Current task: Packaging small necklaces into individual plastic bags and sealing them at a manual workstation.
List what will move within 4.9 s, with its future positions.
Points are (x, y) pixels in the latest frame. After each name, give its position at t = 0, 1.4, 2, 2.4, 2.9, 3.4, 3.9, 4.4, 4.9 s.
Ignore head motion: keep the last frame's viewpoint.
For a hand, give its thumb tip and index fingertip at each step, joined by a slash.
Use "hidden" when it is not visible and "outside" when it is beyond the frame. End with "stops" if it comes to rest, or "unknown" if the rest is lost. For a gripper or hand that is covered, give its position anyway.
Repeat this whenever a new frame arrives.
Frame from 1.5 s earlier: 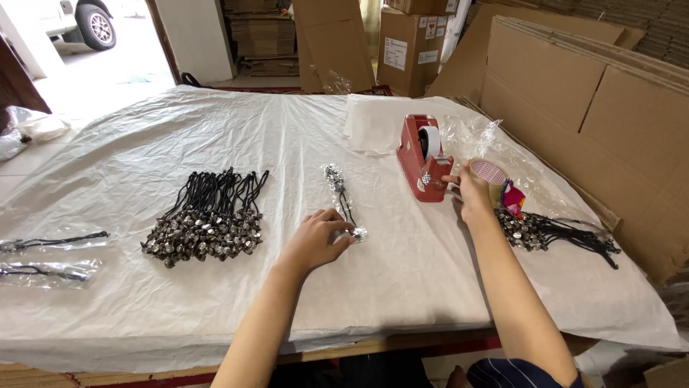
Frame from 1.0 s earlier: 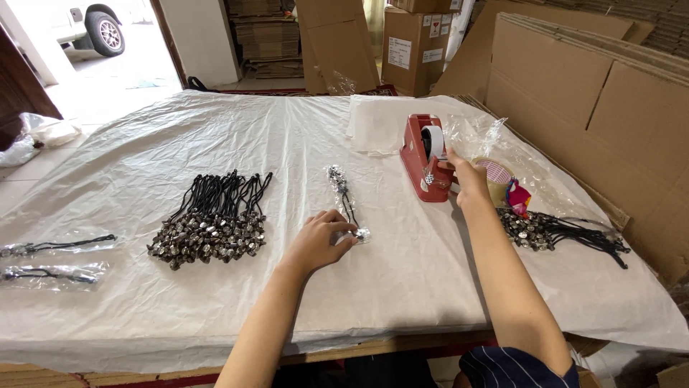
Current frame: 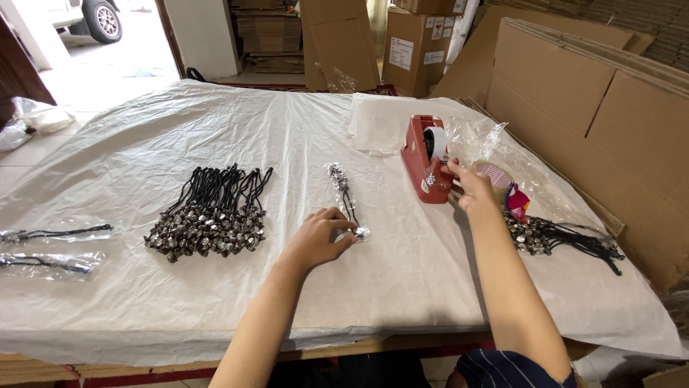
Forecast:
right hand: (447, 159)/(447, 167) (474, 166)/(440, 178) (449, 154)/(448, 162) (448, 155)/(447, 162) (451, 159)/(440, 169) stops

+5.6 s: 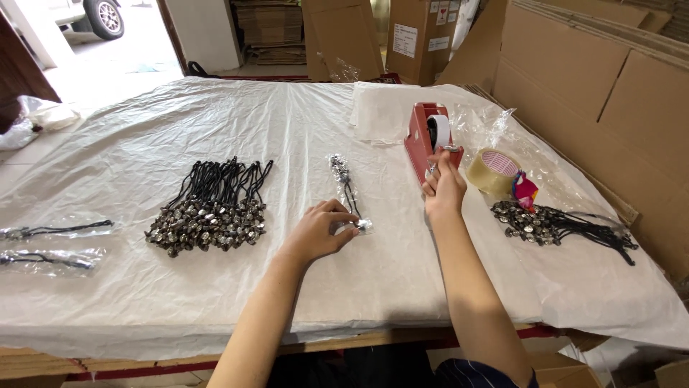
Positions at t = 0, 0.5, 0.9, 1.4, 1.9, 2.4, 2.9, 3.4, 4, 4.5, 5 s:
small piece of clear tape: (446, 150) (367, 191) (352, 207) (351, 207) (350, 205) (357, 194) (360, 216) (356, 203) (351, 208) hidden hidden
left hand: (356, 232)/(358, 222) (351, 220)/(348, 209) (350, 213)/(345, 210) (349, 215)/(346, 212) (348, 215)/(345, 208) (348, 230)/(346, 190) (351, 227)/(350, 217) (355, 227)/(351, 221) (353, 231)/(344, 211) (354, 231)/(345, 211) (355, 230)/(351, 215)
right hand: (448, 151)/(430, 158) (380, 170)/(356, 198) (366, 187)/(350, 211) (364, 190)/(349, 213) (350, 212)/(351, 201) (362, 192)/(363, 191) (360, 221)/(358, 189) (357, 201)/(354, 201) (355, 204)/(355, 208) (354, 208)/(356, 210) (353, 210)/(358, 209)

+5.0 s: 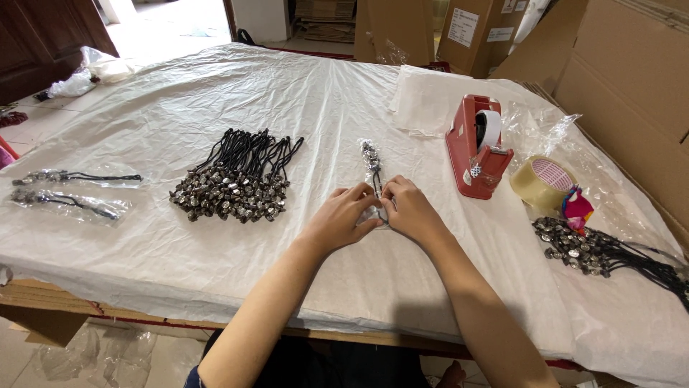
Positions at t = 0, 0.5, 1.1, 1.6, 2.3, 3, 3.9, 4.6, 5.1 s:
necklace in clear plastic bag: (376, 180) (377, 181) (377, 181) (377, 180) (377, 181) (375, 181) (411, 177) (380, 171) (331, 175)
left hand: (380, 225)/(378, 208) (381, 224)/(382, 212) (381, 224)/(381, 213) (382, 223)/(377, 216) (376, 224)/(374, 203) (368, 208)/(368, 182) (365, 210)/(353, 162) (330, 164)/(330, 163) (280, 152)/(262, 150)
right hand: (381, 202)/(386, 203) (381, 204)/(387, 203) (382, 204)/(393, 191) (381, 198)/(389, 191) (386, 201)/(388, 193) (392, 193)/(385, 193) (475, 153)/(460, 152) (456, 166)/(451, 168) (386, 201)/(392, 195)

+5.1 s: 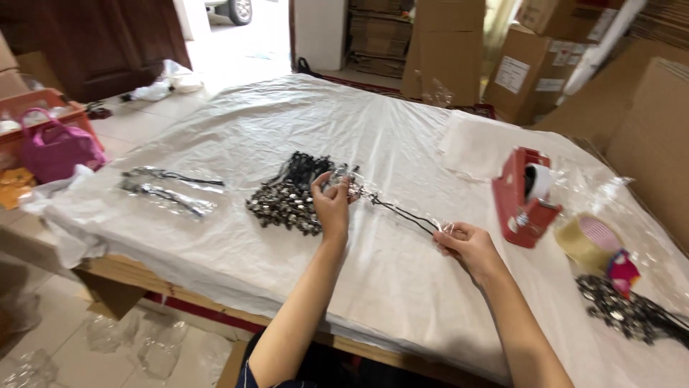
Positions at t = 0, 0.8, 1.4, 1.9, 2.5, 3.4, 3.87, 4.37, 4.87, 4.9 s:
necklace in clear plastic bag: (385, 205) (244, 166) (220, 176) (194, 177) stops
left hand: (346, 179)/(329, 174) (212, 154)/(199, 140) (203, 185)/(174, 174) (199, 176)/(179, 174) (183, 175)/(172, 173) (174, 174)/(182, 169) (181, 178)/(175, 183) (189, 186)/(190, 186) (209, 187)/(211, 187) (216, 190)/(217, 190)
right hand: (435, 236)/(440, 230) (283, 173)/(281, 165) (261, 179)/(257, 170) (230, 187)/(223, 182) (241, 198)/(227, 195) (402, 275)/(392, 248) (434, 296)/(431, 275) (439, 292)/(435, 277) stops

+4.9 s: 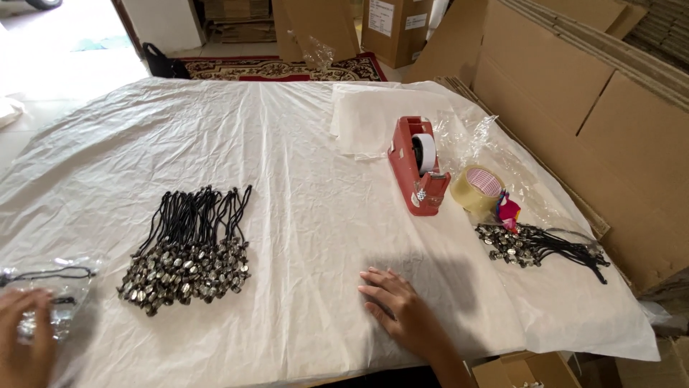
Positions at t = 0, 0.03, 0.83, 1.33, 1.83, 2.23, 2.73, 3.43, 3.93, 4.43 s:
empty clear plastic bag: hidden hidden (478, 153) (474, 143) (473, 109) (361, 189) (331, 253) (310, 201) (305, 213) (302, 207)
right hand: (366, 306)/(359, 293) (366, 306)/(359, 293) (454, 183)/(451, 172) (444, 180)/(445, 180) (485, 137)/(479, 134) (415, 187)/(412, 188) (383, 215)/(381, 223) (388, 208)/(394, 188) (331, 284)/(326, 246) (337, 256)/(335, 256)

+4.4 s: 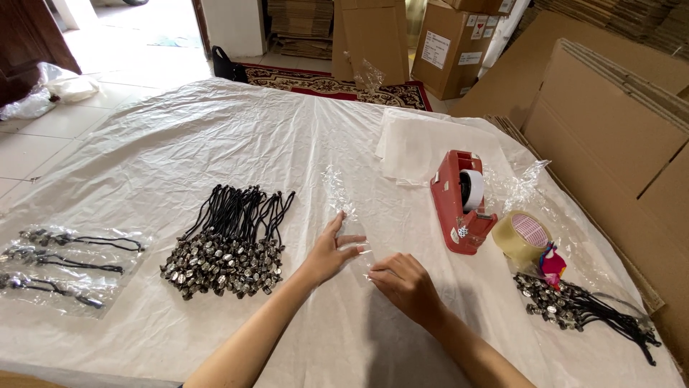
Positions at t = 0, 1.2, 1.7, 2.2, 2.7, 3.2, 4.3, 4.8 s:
black cord necklace with metal charms: (279, 238) (279, 238) (279, 238) (271, 246) (354, 190) (447, 272) (422, 295) (423, 294)
left hand: (364, 249)/(341, 212) (368, 257)/(367, 253) (373, 262)/(371, 259) (373, 264)/(372, 261) (365, 260)/(364, 257) (360, 251)/(361, 246) stops
right hand: (372, 276)/(372, 276) (379, 267)/(378, 264) (266, 283)/(267, 283) (247, 275)/(249, 270) (374, 158)/(376, 151) (407, 233)/(404, 230) (383, 268)/(376, 259) (381, 268)/(374, 261)

